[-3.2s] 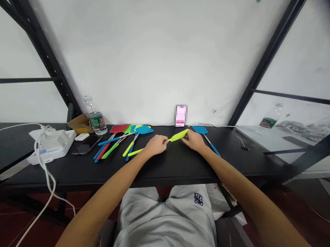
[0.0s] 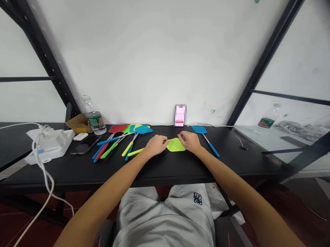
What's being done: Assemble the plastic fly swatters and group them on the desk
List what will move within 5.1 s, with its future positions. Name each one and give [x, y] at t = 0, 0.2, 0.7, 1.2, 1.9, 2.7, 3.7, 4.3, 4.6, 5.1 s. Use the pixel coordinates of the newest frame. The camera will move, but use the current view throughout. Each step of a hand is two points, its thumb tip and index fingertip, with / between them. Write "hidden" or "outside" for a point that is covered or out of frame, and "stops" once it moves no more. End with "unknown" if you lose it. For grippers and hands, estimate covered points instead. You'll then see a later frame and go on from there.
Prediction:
yellow-green swatter handle: [136, 152] [138, 152] [139, 151] [151, 147] [164, 142] [164, 141] [164, 141] [159, 139] stops
telescopic metal rod of the yellow-green swatter: [169, 140] [168, 138] [168, 139] [173, 137] [176, 135] [179, 134] [180, 135] [181, 132] stops
left hand: [169, 141]/[166, 146] [168, 140]/[166, 143] [169, 140]/[169, 141] [169, 141]/[168, 142] [168, 141]/[168, 141] [168, 140]/[168, 141] [167, 140]/[166, 142] [159, 142]/[159, 142] [160, 143]/[157, 142] [157, 142]/[157, 142]
right hand: [179, 135]/[181, 138] [170, 137]/[171, 140] [170, 136]/[172, 142] [179, 131]/[182, 137] [187, 127]/[189, 134] unknown

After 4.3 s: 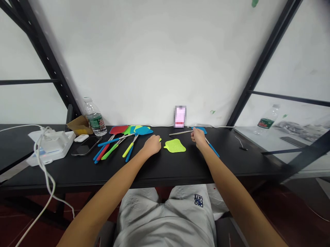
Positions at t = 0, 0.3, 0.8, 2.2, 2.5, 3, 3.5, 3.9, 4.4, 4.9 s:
telescopic metal rod of the yellow-green swatter: [181, 132] [181, 132] [182, 132] [179, 136] [179, 136] [179, 135] [179, 135] [175, 137] [173, 139] [174, 144]
left hand: [160, 143]/[160, 143] [160, 144]/[158, 143] [158, 143]/[157, 143] [164, 142]/[164, 144] [162, 142]/[163, 142] [163, 142]/[163, 144] [165, 140]/[165, 142] [167, 140]/[166, 142] [166, 144]/[164, 144] [167, 148]/[166, 147]
right hand: [192, 127]/[195, 132] [193, 128]/[194, 132] [192, 127]/[194, 131] [191, 127]/[193, 132] [192, 128]/[193, 131] [192, 127]/[193, 131] [190, 127]/[192, 132] [182, 131]/[184, 137] [183, 132]/[183, 138] [184, 138]/[184, 142]

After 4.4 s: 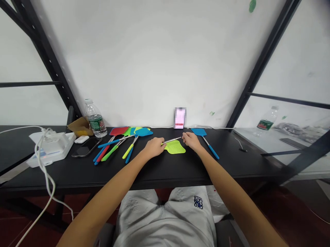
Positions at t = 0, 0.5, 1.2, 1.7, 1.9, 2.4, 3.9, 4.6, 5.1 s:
yellow-green fly swatter head: [175, 148] [177, 147] [176, 146] [174, 141] [180, 135] [185, 130] [185, 133] [187, 123] [199, 127]
yellow-green swatter handle: [162, 144] [163, 146] [163, 146] hidden hidden hidden hidden hidden [169, 141]
telescopic metal rod of the yellow-green swatter: [173, 140] [174, 145] [173, 143] [172, 141] [167, 139] [170, 137] [170, 139] [171, 133] [180, 136]
right hand: [183, 133]/[183, 139] [183, 139]/[184, 144] [182, 139]/[182, 145] [178, 139]/[181, 142] [187, 133]/[185, 136] [194, 130]/[190, 132] [189, 132]/[191, 135] [185, 127]/[187, 133] [186, 128]/[190, 134]

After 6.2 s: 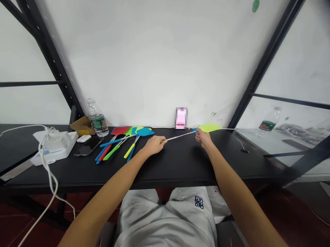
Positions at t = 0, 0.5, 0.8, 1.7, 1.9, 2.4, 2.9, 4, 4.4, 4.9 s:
yellow-green fly swatter head: [209, 128] [208, 128] [206, 130] [205, 128] [197, 126] [191, 126] [195, 125] [203, 130] stops
yellow-green swatter handle: [162, 142] [162, 143] [161, 143] hidden hidden hidden [171, 143] hidden hidden hidden
telescopic metal rod of the yellow-green swatter: [181, 136] [181, 136] [180, 137] [179, 135] [176, 135] [173, 135] [177, 139] hidden hidden hidden
left hand: [166, 141]/[165, 144] [167, 142]/[165, 145] [166, 143]/[165, 144] [163, 141]/[163, 145] [165, 140]/[165, 144] [165, 140]/[164, 144] [173, 145]/[171, 148] [148, 138]/[142, 132] [147, 138]/[138, 134] [137, 136]/[133, 133]
right hand: [195, 127]/[200, 132] [201, 128]/[201, 131] [203, 130]/[204, 131] [201, 127]/[205, 129] [192, 127]/[196, 129] [185, 129]/[185, 133] [180, 130]/[179, 136] unknown

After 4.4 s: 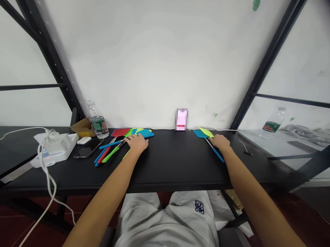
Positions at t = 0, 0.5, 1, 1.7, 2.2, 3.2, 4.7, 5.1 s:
blue fly swatter head: [146, 134] [146, 134] [144, 132] [165, 124] [171, 133] [173, 135] [172, 142] [175, 143]
blue swatter handle: [109, 145] [109, 145] [109, 146] [130, 146] [139, 154] [135, 160] hidden [165, 142]
telescopic metal rod of the blue swatter: [123, 141] hidden hidden hidden hidden [166, 139] [168, 141] [171, 138]
left hand: [147, 140]/[138, 136] [136, 138]/[133, 135] [134, 137]/[131, 135] [154, 134]/[154, 134] [164, 141]/[162, 143] [165, 142]/[161, 148] [165, 144]/[164, 146] [168, 141]/[166, 145]
right hand: [209, 138]/[214, 140] [212, 135]/[215, 137] [182, 138]/[183, 140] [174, 136]/[174, 128] [175, 138]/[173, 129] [176, 137]/[173, 137] [173, 140]/[172, 141] [174, 136]/[176, 139]

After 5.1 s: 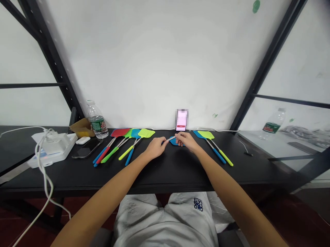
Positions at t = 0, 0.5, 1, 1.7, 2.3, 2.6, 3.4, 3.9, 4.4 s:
telescopic metal rod of the blue swatter: [172, 138] [174, 139] [178, 137] [181, 135] [172, 147] [161, 153] [170, 141] [174, 140] [176, 139]
left hand: [168, 142]/[166, 145] [171, 143]/[170, 146] [170, 143]/[169, 146] [162, 144]/[160, 145] [166, 139]/[163, 143] [173, 145]/[168, 149] stops
right hand: [174, 136]/[176, 140] [177, 130]/[181, 141] [182, 129]/[187, 136] [192, 126]/[194, 134] [178, 131]/[183, 141] [169, 137]/[172, 149] [168, 137]/[175, 146] [176, 131]/[182, 139] [179, 129]/[185, 137]

